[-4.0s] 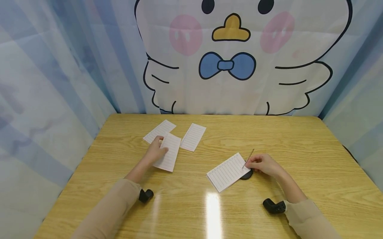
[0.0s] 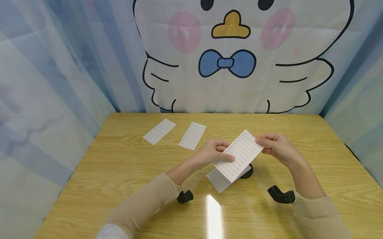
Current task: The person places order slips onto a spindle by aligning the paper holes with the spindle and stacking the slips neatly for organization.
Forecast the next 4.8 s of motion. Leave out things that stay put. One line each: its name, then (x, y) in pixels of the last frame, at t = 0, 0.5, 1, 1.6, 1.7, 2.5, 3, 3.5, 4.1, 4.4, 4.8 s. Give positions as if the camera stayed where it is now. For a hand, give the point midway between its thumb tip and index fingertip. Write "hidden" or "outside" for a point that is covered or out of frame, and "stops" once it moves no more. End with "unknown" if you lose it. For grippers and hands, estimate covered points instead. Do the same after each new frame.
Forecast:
white lined order slip: (239, 156) (240, 157) (238, 157) (235, 162) (233, 164) (231, 171) stops
left hand: (234, 153) (233, 154) (232, 155) (230, 159) (228, 161) (221, 169) (219, 170) (218, 170) (218, 170) (218, 167) (213, 155)
right hand: (255, 140) (254, 142) (253, 145) (251, 151) (250, 154) (247, 162) stops

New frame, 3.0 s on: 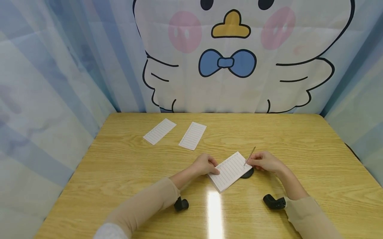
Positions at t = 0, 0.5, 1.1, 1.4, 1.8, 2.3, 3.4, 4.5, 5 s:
left hand: (219, 170) (218, 170) (218, 170) (218, 167) (213, 155) (201, 134) (193, 133) (195, 137) (192, 133)

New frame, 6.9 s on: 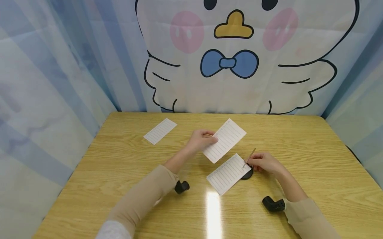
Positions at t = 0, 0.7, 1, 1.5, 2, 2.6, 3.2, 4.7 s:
white lined order slip: (224, 141) (239, 148) (240, 150) (239, 153) (240, 155) (241, 157) (241, 158) (233, 167)
left hand: (218, 137) (231, 143) (232, 145) (234, 150) (234, 154) (235, 155) (235, 157) (227, 168)
right hand: (246, 160) (259, 135) (258, 138) (256, 141) (256, 142) (256, 144) (254, 145) (250, 158)

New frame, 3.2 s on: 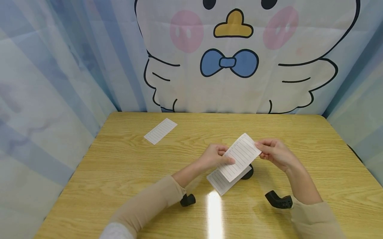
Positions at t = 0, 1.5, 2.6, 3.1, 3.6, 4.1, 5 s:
white lined order slip: (241, 157) (233, 167) (231, 170) stops
left hand: (235, 157) (227, 167) (222, 168) (222, 169) (222, 169) (222, 168) (174, 131)
right hand: (254, 145) (250, 158) (248, 161) stops

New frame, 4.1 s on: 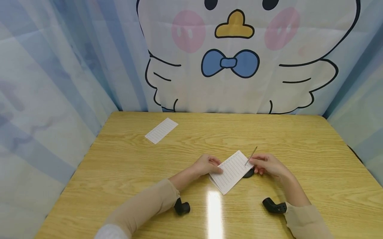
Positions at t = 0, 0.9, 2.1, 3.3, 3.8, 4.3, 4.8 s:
white lined order slip: (162, 131) (162, 131) (162, 130) (161, 129) (168, 127) (187, 130) (206, 139)
left hand: (223, 168) (174, 131) (158, 128) (156, 129) (163, 125) (181, 129) (198, 138)

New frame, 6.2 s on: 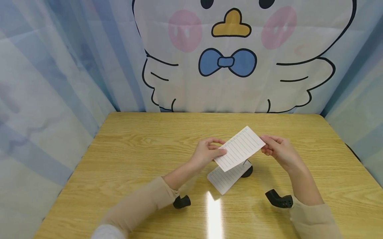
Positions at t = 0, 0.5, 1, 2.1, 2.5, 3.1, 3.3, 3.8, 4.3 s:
white lined order slip: (239, 148) (237, 152) (237, 154) (238, 156) (238, 157) (234, 162) (233, 165) (232, 169) (232, 170)
left hand: (227, 147) (226, 149) (227, 151) (228, 154) (229, 155) (225, 159) (224, 163) (224, 167) (223, 167)
right hand: (259, 138) (256, 142) (255, 143) (255, 145) (255, 146) (252, 152) (252, 155) (249, 159) (249, 161)

